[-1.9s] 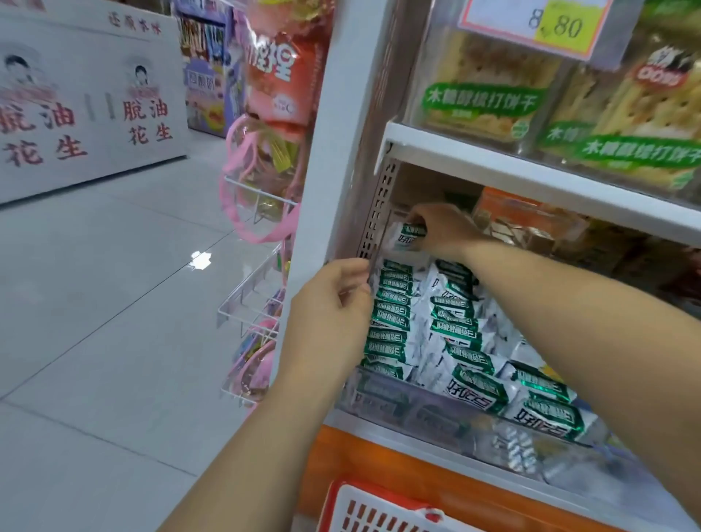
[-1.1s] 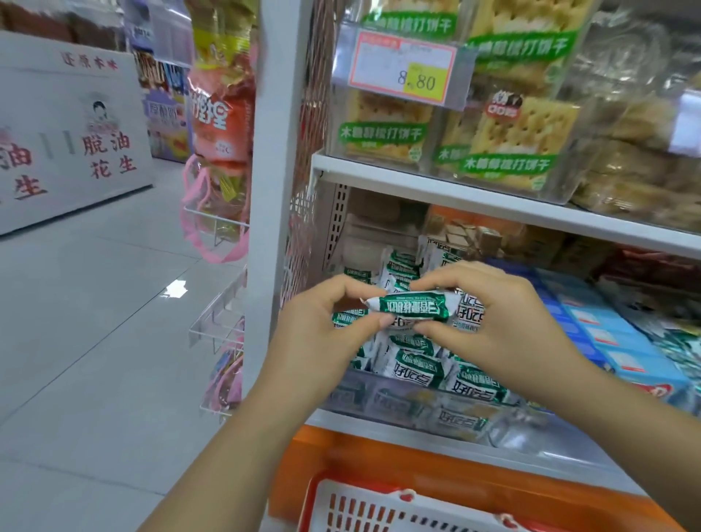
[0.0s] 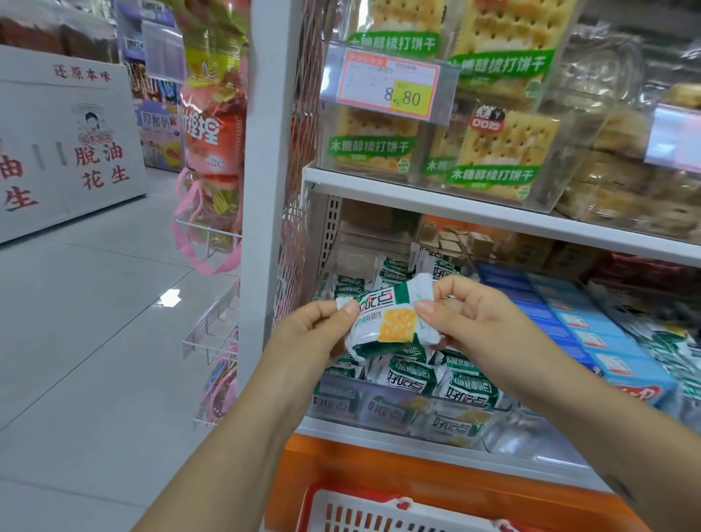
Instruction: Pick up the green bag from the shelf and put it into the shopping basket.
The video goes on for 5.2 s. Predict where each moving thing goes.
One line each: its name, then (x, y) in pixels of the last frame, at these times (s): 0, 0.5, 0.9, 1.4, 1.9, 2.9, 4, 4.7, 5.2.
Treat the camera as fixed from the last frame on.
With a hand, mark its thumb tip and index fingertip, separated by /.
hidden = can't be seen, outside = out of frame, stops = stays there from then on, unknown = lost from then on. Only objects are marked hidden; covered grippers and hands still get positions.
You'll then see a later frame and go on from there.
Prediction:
green and white cracker packet: (390, 319) (396, 311) (405, 328) (402, 294) (406, 287) (406, 299) (399, 304) (452, 269) (451, 273)
left hand: (358, 306)/(365, 322) (365, 324)/(365, 301) (373, 322)/(365, 304) (363, 298)/(374, 286) (369, 292)/(384, 274) (407, 319)/(382, 271) (375, 309)/(370, 270) (325, 302)/(329, 276) (295, 314)/(309, 299)
right hand: (412, 305)/(417, 316) (425, 304)/(423, 299) (423, 301)/(424, 296) (428, 286)/(419, 283) (431, 286)/(421, 283) (419, 312)/(428, 280) (400, 334)/(404, 294) (435, 268)/(438, 248) (319, 411)/(308, 365)

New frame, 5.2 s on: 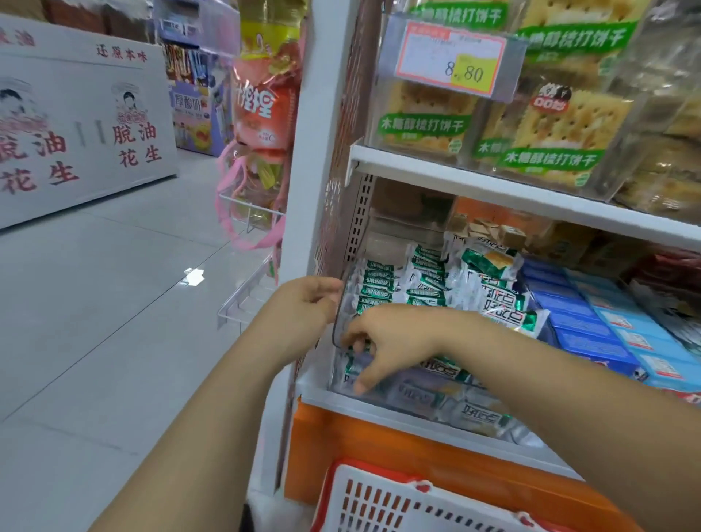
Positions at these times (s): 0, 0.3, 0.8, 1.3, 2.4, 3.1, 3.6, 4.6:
green and white cracker packet: hidden hidden (369, 350) (372, 346) (400, 282) (415, 300) (513, 346) (529, 386)
left hand: (332, 293)/(345, 279) (338, 292)/(345, 278) (343, 292)/(347, 278) (343, 293)/(346, 276) (370, 274)/(372, 296) (384, 280)/(388, 300) (483, 345)/(484, 352) (514, 383)/(528, 345)
right hand: (351, 389)/(340, 345) (346, 394)/(344, 363) (343, 327)/(344, 351) (345, 330)/(346, 332) (428, 266)/(436, 282) (450, 292)/(457, 309) (554, 354)/(581, 367) (579, 385)/(596, 384)

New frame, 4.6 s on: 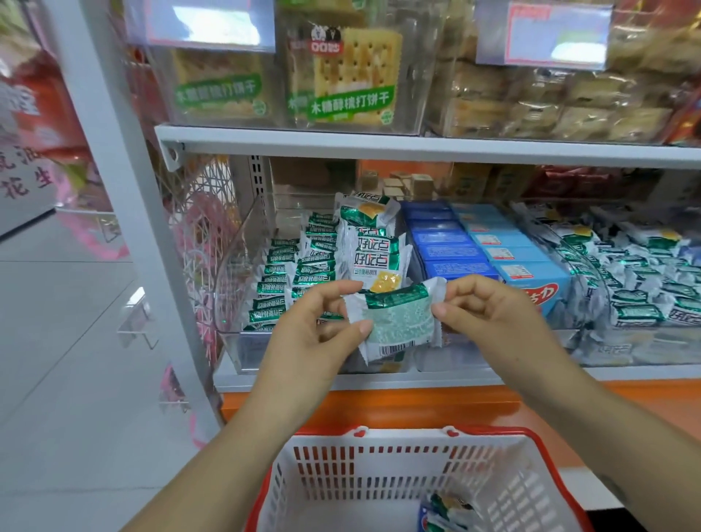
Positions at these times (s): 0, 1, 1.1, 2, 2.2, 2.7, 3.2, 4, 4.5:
green and white cracker packet: (396, 319) (362, 286) (363, 283) (382, 230) stops
green and white cracker packet: hidden hidden hidden hidden (237, 319) (209, 306) (183, 273) (375, 314) (379, 315)
left hand: (367, 321)/(367, 284) (356, 291)/(357, 280) (356, 290)/(356, 273) (204, 269)/(209, 255) (205, 276)/(214, 266) (206, 271)/(212, 260) (252, 261)/(256, 235) (354, 312)/(363, 305) (345, 300)/(363, 303)
right hand: (427, 307)/(434, 302) (367, 317)/(374, 269) (373, 310)/(377, 273) (257, 289)/(249, 277) (242, 318)/(239, 308) (239, 277)/(240, 279) (250, 258)/(248, 225) (420, 312)/(424, 310) (415, 289)/(427, 299)

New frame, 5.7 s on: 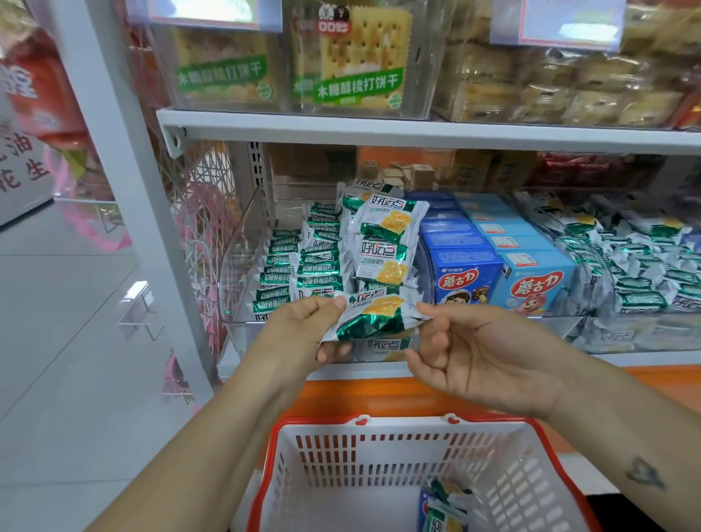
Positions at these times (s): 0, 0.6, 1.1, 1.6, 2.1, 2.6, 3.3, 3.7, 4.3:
green and white cracker packet: (376, 317) (417, 432) (437, 516) outside outside hidden hidden hidden hidden
green and white cracker packet: hidden hidden hidden hidden hidden hidden (262, 291) (240, 239) (236, 275)
left hand: (347, 296)/(354, 318) (393, 378)/(394, 403) (348, 454)/(351, 413) (350, 454)/(352, 412) (317, 356)/(330, 341) (206, 298)/(222, 269) (202, 284)/(216, 259) (219, 253)/(210, 225) (257, 275)/(248, 239)
right hand: (406, 311)/(428, 320) (414, 449)/(424, 414) (430, 530)/(441, 511) (451, 515)/outside (408, 427)/(396, 412) (239, 286)/(235, 276) (253, 277)/(261, 271) (250, 221)/(251, 219) (248, 262)/(253, 258)

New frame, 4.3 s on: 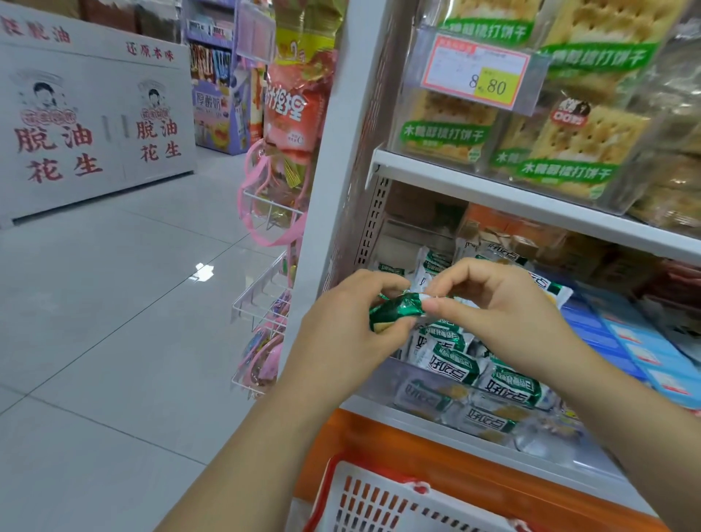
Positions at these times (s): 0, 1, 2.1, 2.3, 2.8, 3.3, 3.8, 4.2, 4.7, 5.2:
green and white cracker packet: (544, 290) (544, 290) (544, 290) (539, 289) (526, 289) (523, 286) (437, 312) (430, 328) (403, 299) (391, 308)
green and white cracker packet: (398, 309) (416, 312) (411, 305) (414, 304) (400, 298) (399, 306) (395, 301) (395, 300) (380, 285) (375, 296)
left hand: (414, 316)/(414, 279) (396, 288)/(409, 287) (415, 322)/(404, 286) (415, 310)/(412, 288) (402, 289)/(394, 290) (404, 287)/(406, 293) (444, 294)/(445, 305) (438, 332)/(427, 301) (415, 308)/(396, 253) (356, 312)/(343, 280)
right hand: (418, 302)/(426, 301) (447, 266)/(432, 263) (438, 301)/(444, 271) (445, 297)/(459, 281) (508, 288)/(515, 266) (516, 297)/(531, 262) (426, 339)/(426, 281) (435, 341)/(410, 273) (406, 316)/(386, 276) (384, 327)/(387, 278)

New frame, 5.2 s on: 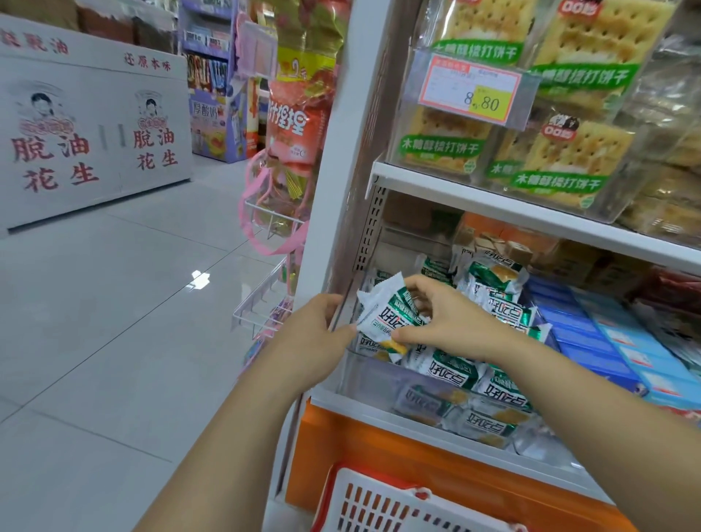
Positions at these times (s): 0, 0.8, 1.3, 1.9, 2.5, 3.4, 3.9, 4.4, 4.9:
green and white cracker packet: (390, 315) (370, 348) (374, 347) (370, 359) hidden hidden hidden hidden hidden
green and white cracker packet: (375, 303) (371, 335) (373, 336) (370, 346) (376, 346) (376, 357) stops
green and white cracker packet: hidden hidden hidden hidden hidden hidden (380, 337) (381, 334) (404, 311)
left hand: (357, 319)/(344, 288) (340, 322)/(341, 303) (340, 324)/(344, 302) (346, 322)/(345, 300) (351, 329)/(350, 306) (353, 335)/(352, 314) (350, 332)/(351, 313) (349, 329)/(350, 310) (403, 312)/(405, 283)
right hand: (384, 334)/(387, 285) (370, 355)/(357, 322) (380, 345)/(391, 339) (383, 343)/(377, 338) (372, 332)/(365, 326) (378, 342)/(364, 345) (363, 328)/(376, 325) (359, 324)/(363, 319) (400, 288)/(404, 289)

